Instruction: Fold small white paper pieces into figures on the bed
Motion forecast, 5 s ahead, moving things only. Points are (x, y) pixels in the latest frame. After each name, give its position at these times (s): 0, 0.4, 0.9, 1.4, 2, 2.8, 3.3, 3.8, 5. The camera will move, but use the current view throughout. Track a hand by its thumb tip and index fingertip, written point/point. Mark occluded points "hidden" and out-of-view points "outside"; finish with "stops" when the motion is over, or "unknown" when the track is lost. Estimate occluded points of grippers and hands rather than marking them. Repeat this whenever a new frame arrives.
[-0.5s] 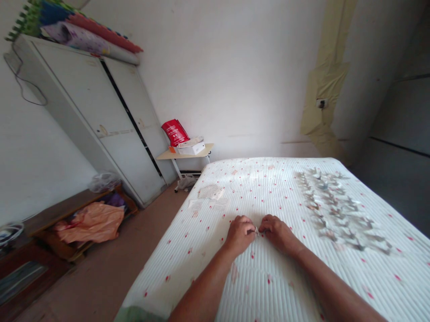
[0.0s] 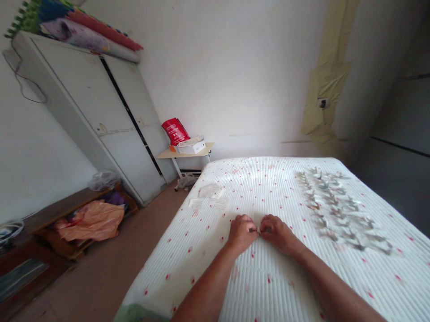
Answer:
small white folded paper: (258, 231) (259, 232) (259, 232) (258, 230) (258, 230) (254, 228) (254, 227) stops
right hand: (264, 232)/(262, 235) (266, 232)/(264, 236) (265, 231)/(264, 235) (264, 232)/(262, 228) (265, 232)/(260, 230) (263, 231)/(259, 233) (261, 229)/(260, 231) (257, 226)/(257, 219) (257, 226)/(260, 232)

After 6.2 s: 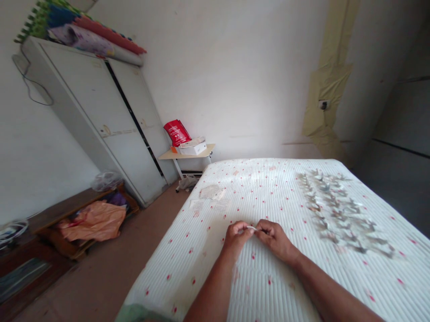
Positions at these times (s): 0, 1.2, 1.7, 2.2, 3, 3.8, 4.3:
left hand: (252, 230)/(252, 234) (253, 233)/(254, 225) (251, 225)/(256, 223) (248, 229)/(253, 225) (249, 232)/(254, 232) (246, 231)/(252, 235) (251, 234)/(255, 232)
right hand: (255, 230)/(260, 239) (254, 227)/(257, 236) (254, 227)/(251, 231) (258, 225)/(256, 223) (258, 231)/(254, 235) stops

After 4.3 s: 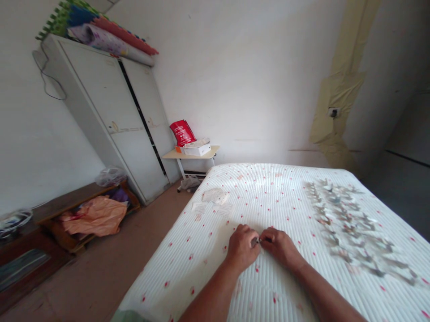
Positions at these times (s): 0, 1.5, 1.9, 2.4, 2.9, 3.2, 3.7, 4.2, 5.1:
small white folded paper: (258, 241) (260, 241) (260, 242) (261, 245) (260, 246) (260, 246) (258, 246) (257, 244) (252, 232)
left hand: (255, 243)/(259, 241) (255, 245)/(257, 244) (256, 243)/(258, 246) (256, 243)/(259, 245) (254, 245)/(260, 247) (252, 246)/(259, 249) (251, 246)/(257, 249) (250, 246)/(257, 248) (246, 233)/(249, 233)
right hand: (265, 241)/(261, 246) (266, 241)/(263, 247) (267, 243)/(264, 244) (269, 234)/(263, 236) (267, 237)/(256, 235) (265, 238)/(256, 239) (262, 239)/(256, 243) (260, 239)/(257, 244) (257, 241)/(258, 248)

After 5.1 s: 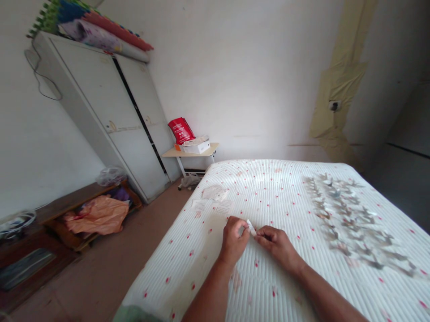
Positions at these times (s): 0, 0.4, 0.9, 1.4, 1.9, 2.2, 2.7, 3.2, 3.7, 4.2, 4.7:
small white folded paper: (251, 228) (253, 230) (254, 231) (254, 231) (253, 230) (255, 231) (256, 232) (259, 235) (258, 236) (262, 238) (259, 236)
left hand: (245, 229)/(248, 229) (246, 232)/(250, 232) (246, 233)/(250, 233) (247, 234)/(251, 234) (247, 232)/(250, 233) (250, 234)/(253, 235) (252, 235)/(255, 236) (253, 236)/(258, 236) (253, 237)/(260, 241) (257, 235)/(265, 240) (253, 240)/(257, 241)
right hand: (256, 236)/(257, 243) (258, 235)/(255, 238) (258, 235)/(258, 236) (259, 234)/(257, 238) (261, 234)/(258, 232) (259, 236)/(258, 236) (257, 236)/(260, 240) (262, 240)/(265, 243) (268, 236)/(261, 230) (272, 241)/(265, 241) (270, 242)/(266, 243)

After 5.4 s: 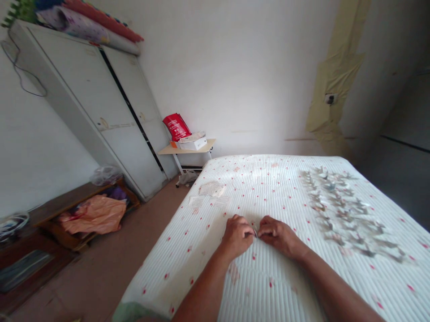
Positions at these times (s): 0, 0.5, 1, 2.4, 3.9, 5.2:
right hand: (262, 236)/(258, 242) (266, 228)/(261, 233) (267, 227)/(261, 226) (259, 234)/(255, 235) (259, 230)/(255, 234) (260, 231)/(254, 231)

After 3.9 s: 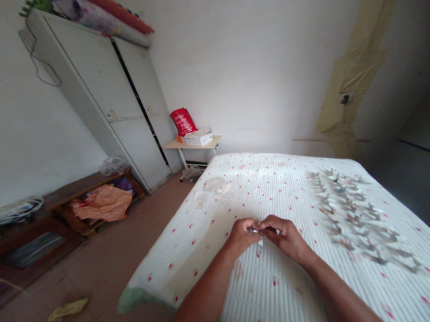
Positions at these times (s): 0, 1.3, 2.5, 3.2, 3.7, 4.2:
small white folded paper: (259, 235) (257, 235) (256, 231) stops
left hand: (263, 237)/(260, 234) (262, 235)/(259, 231) (259, 229)/(260, 228) (261, 229)/(259, 226) (258, 227)/(257, 210) (260, 229)/(259, 220)
right hand: (264, 229)/(260, 232) (265, 229)/(259, 229) (262, 226)/(263, 233) (273, 219)/(268, 218) (270, 224)/(264, 224) (266, 222)/(266, 230)

